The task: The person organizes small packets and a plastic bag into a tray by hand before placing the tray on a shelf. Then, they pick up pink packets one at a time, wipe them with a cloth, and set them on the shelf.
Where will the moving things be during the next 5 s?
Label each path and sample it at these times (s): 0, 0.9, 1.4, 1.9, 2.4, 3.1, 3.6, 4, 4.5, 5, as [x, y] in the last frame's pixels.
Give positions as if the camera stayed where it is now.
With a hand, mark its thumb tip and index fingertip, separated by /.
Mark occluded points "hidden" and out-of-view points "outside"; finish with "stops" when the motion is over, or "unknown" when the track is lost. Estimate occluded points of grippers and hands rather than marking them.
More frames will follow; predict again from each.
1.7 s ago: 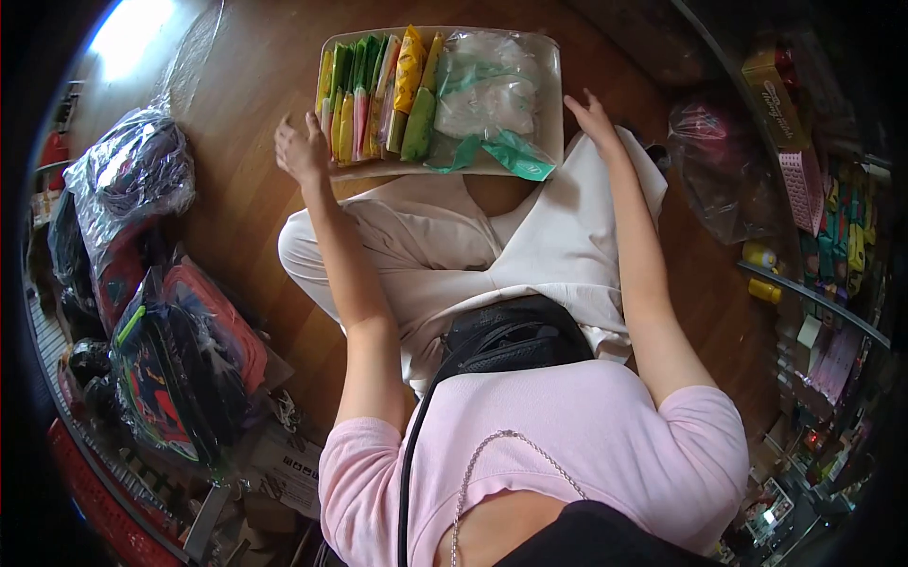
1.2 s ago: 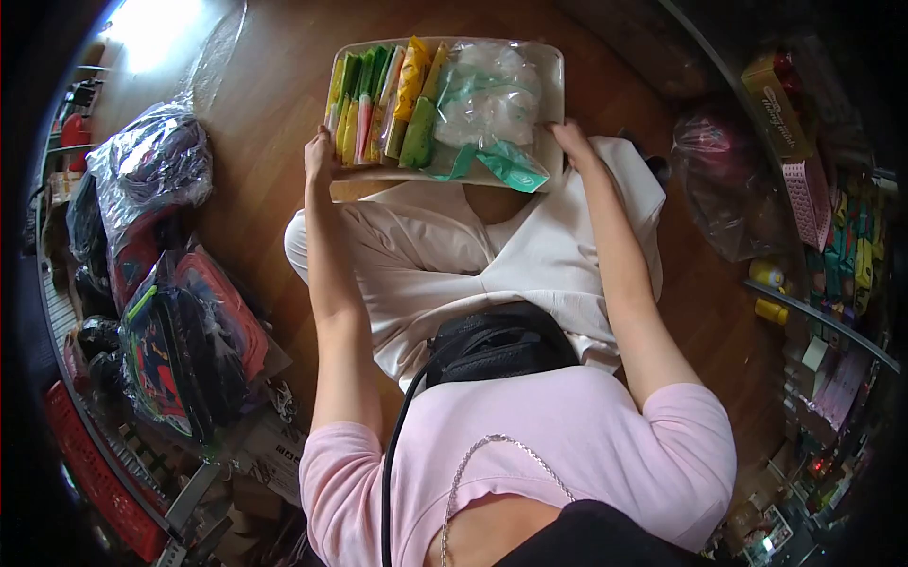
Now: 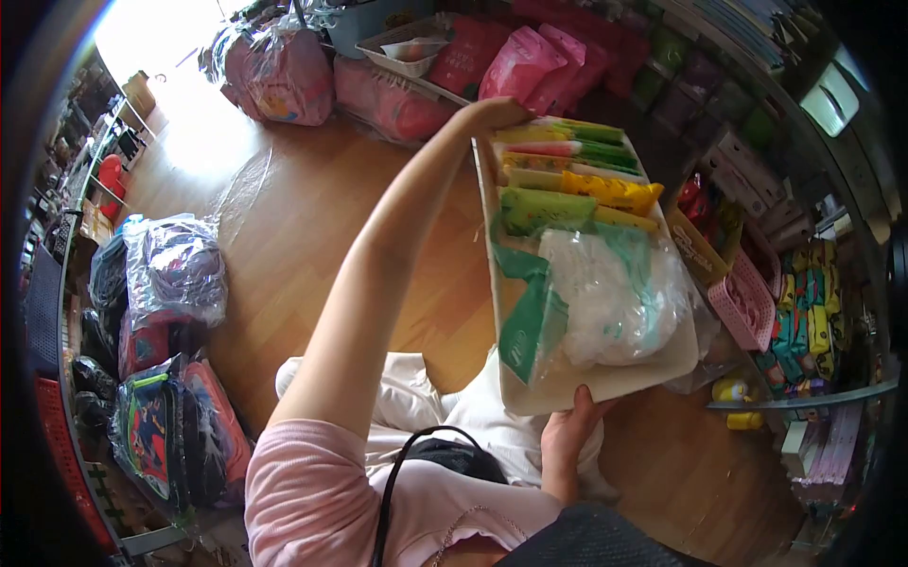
white tray of packets and a plastic bag: [585, 262] [580, 239] [581, 214] [572, 217] [553, 221] [597, 160] [618, 155] stops
left hand: [534, 121]/[528, 123] [494, 263]/[512, 238] [488, 178]/[527, 192] [481, 193]/[498, 181] [466, 168]/[482, 167] [489, 116]/[498, 107] [578, 185]/[592, 155] outside outside outside
right hand: [581, 390]/[622, 368] [564, 345]/[611, 353] [540, 278]/[559, 273] [550, 314]/[575, 306] [546, 322]/[585, 312] [609, 221]/[637, 242] [632, 214]/[638, 224] [547, 349]/[543, 344] [532, 352]/[527, 348] [531, 351]/[527, 349]

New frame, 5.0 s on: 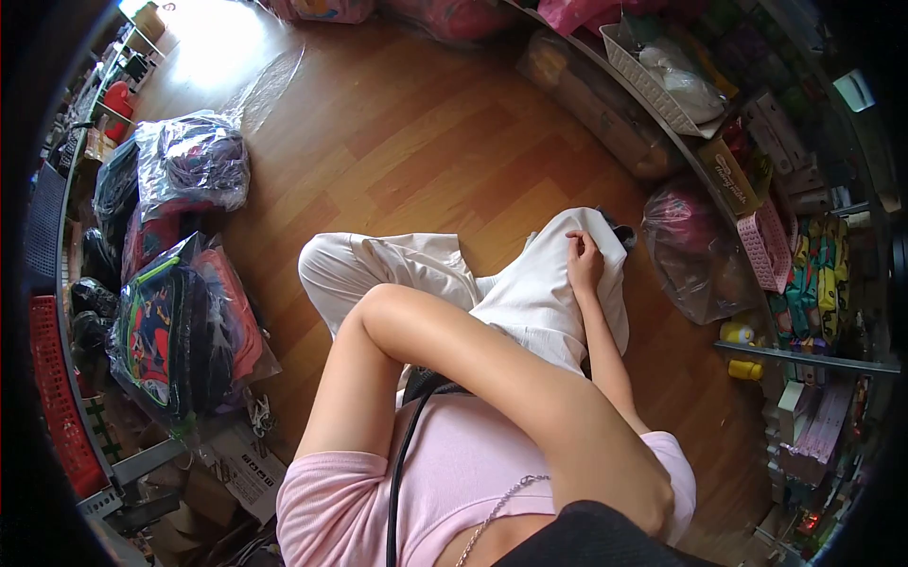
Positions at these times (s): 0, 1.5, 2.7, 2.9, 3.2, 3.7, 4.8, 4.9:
gray cloth: [621, 234] [621, 234] [621, 234] [621, 234] [621, 234] [621, 234] [644, 191] [642, 180]
pink packet: [570, 13] [570, 13] [570, 13] [570, 13] [570, 13] [570, 13] outside outside
left hand: [612, 530]/[629, 538] [343, 424]/[326, 418] [345, 343]/[332, 338] [329, 333]/[319, 328] [313, 322]/[306, 320] [313, 271]/[306, 274] outside outside
right hand: [576, 238]/[571, 236] [653, 411]/[662, 412] [648, 338]/[661, 338] [639, 319]/[653, 317] [623, 313]/[638, 310] [631, 245]/[642, 239] [650, 204]/[657, 208] [649, 195]/[657, 199]

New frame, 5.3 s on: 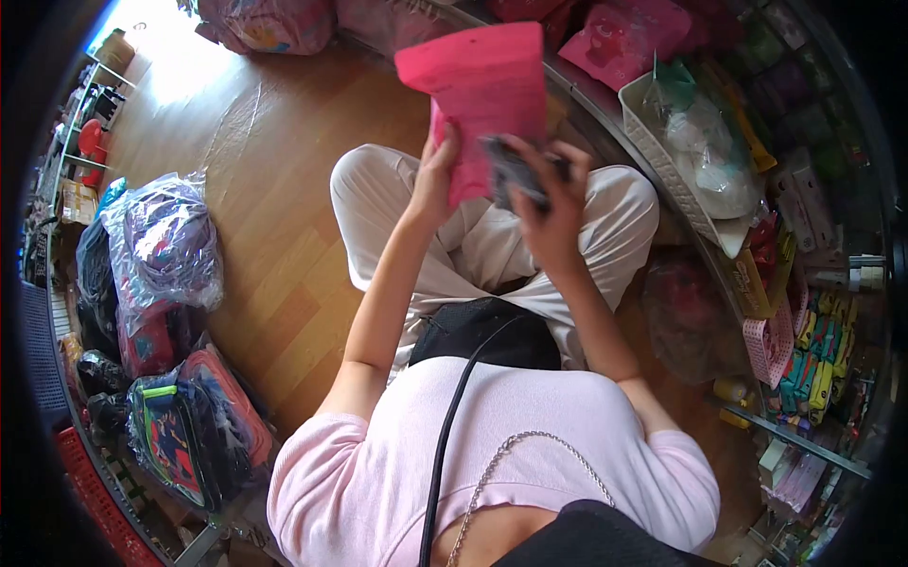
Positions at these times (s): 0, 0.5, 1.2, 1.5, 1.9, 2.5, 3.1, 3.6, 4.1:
gray cloth: [519, 172] [466, 177] [493, 120] [502, 135] [486, 114] [478, 124] [458, 181] [458, 185] [506, 219]
pink packet: [480, 111] [453, 150] [495, 172] [473, 143] [464, 146] [443, 139] [414, 149] [419, 153] [458, 175]
left hand: [446, 123]/[463, 108] [433, 165]/[451, 158] [473, 173]/[488, 165] [451, 151]/[466, 143] [436, 156]/[446, 146] [426, 150]/[429, 134] [388, 157]/[400, 143] [388, 163]/[401, 149] [445, 172]/[432, 158]
right hand: [511, 186]/[517, 146] [462, 191]/[462, 163] [488, 124]/[481, 90] [501, 145]/[495, 111] [486, 121]/[476, 93] [476, 134]/[466, 102] [475, 182]/[454, 155] [467, 178]/[441, 151] [488, 179]/[484, 152]

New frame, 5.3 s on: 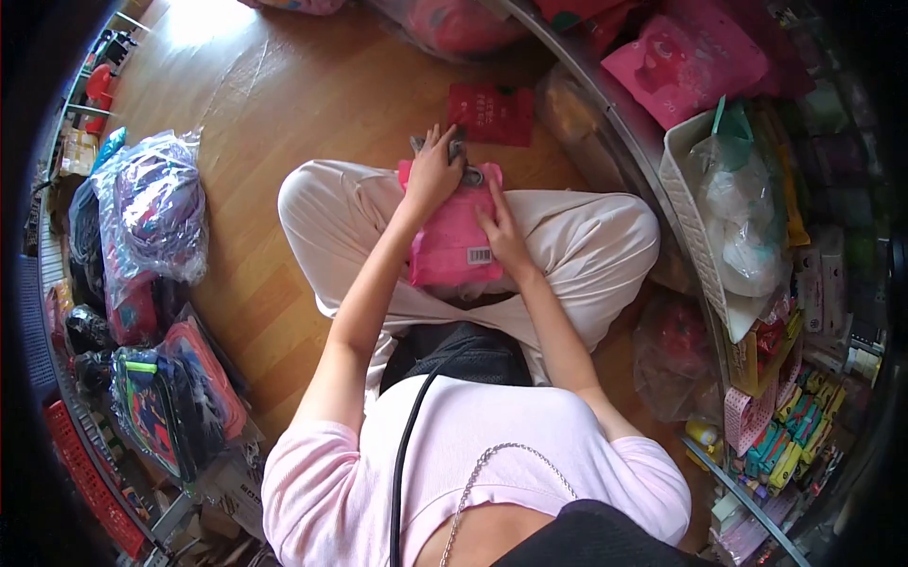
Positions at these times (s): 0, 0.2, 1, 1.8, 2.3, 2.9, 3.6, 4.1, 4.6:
gray cloth: [447, 153] [444, 177] [394, 140] [481, 199] [494, 198] [499, 206] [495, 166] [499, 163] [468, 151]
pink packet: [454, 224] [457, 232] [455, 220] [487, 196] [494, 203] [507, 212] [490, 229] stops
left hand: [460, 158]/[455, 128] [451, 189]/[445, 166] [402, 148]/[402, 127] [510, 228]/[513, 184] [505, 226]/[516, 189] [489, 237]/[513, 201] [481, 188]/[496, 156] [494, 186]/[496, 159] [458, 169]/[463, 140]
right hand: [473, 209]/[488, 167] [483, 199]/[501, 164] [445, 220]/[478, 175] [526, 199]/[491, 182] [537, 207]/[509, 184] [540, 206]/[509, 187] [515, 202]/[489, 186] [520, 200]/[498, 185] [491, 205]/[471, 196]

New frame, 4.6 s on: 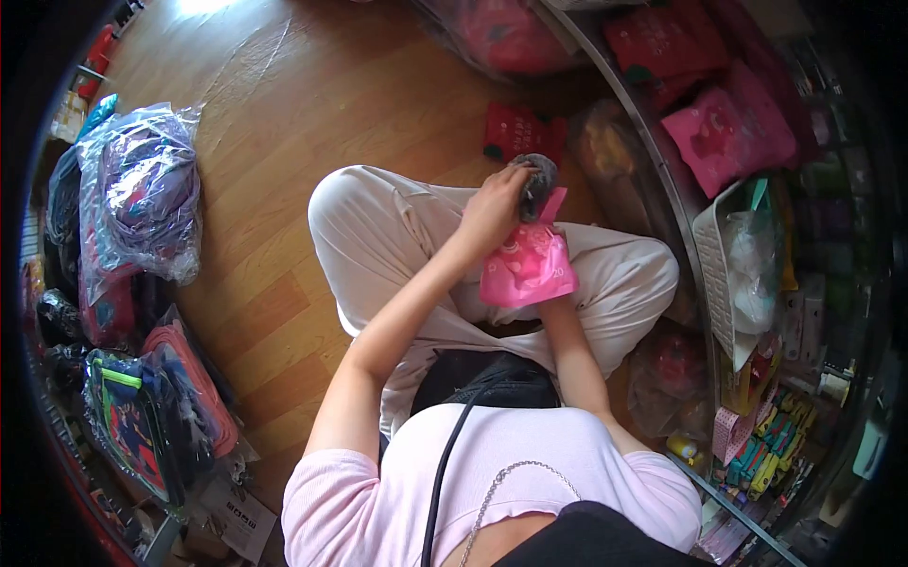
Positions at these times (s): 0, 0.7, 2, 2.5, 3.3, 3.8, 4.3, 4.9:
gray cloth: [535, 184] [408, 109] [644, 304] [654, 315] [712, 230] [682, 105] [687, 106] [687, 126]
pink packet: [526, 255] [433, 118] stops
pink packet: [728, 133] [728, 133] [728, 133] [734, 133] [677, 123] [647, 129] [640, 128] [641, 136]
left hand: [522, 200]/[532, 173] [392, 118]/[393, 105] [724, 155]/[707, 119] [715, 169]/[695, 133] [656, 139]/[642, 123] [624, 126]/[618, 130] [610, 114]/[611, 116] [611, 115]/[610, 120]
right hand: [528, 234]/[509, 223] [484, 125]/[486, 115] [646, 310]/[666, 290] [657, 319]/[675, 304] [709, 243]/[730, 215] [664, 118]/[684, 89] [671, 116]/[687, 91] [671, 131]/[687, 113]

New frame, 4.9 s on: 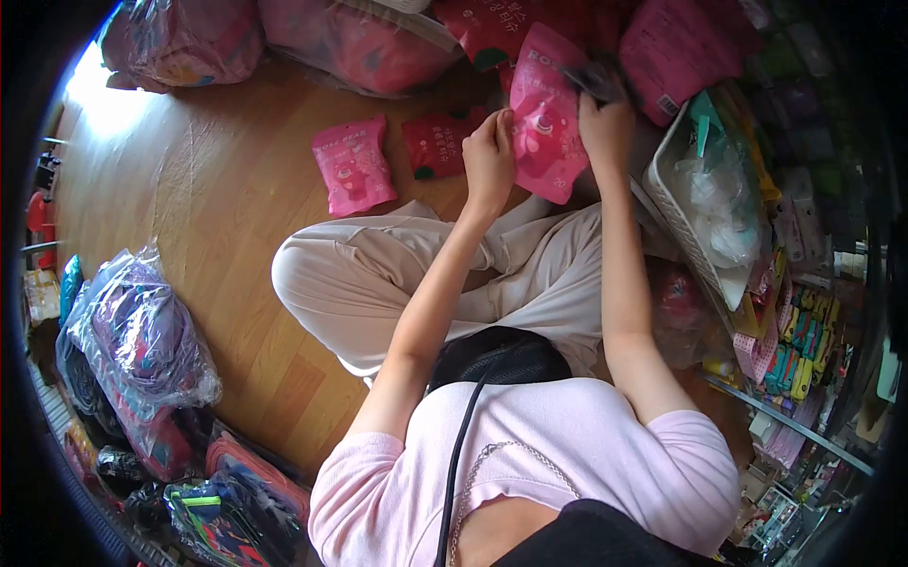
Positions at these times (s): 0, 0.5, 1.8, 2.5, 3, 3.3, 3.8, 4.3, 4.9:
gray cloth: [596, 82] [562, 108] [542, 84] [575, 65] [578, 71] [585, 101] [589, 109] stops
pink packet: [550, 113] [559, 102] [573, 83] [559, 105] [560, 111] [572, 122] [585, 131] [581, 126] [579, 116]
red packet: [491, 26] [491, 26] [491, 26] [485, 24] [484, 30] [515, 26] [580, 26] outside hidden
left hand: [506, 111]/[509, 111] [503, 142]/[522, 126] [511, 95]/[513, 81] [472, 61]/[475, 60] [434, 43]/[444, 46] [504, 45]/[492, 46] [566, 51]/[548, 39] outside outside
right hand: [579, 95]/[590, 66] [542, 123]/[559, 82] [521, 100]/[524, 55] [554, 81]/[547, 57] [559, 87]/[559, 74] [562, 114]/[571, 98] [561, 121]/[575, 103] [562, 119]/[569, 99] [560, 118]/[565, 97]

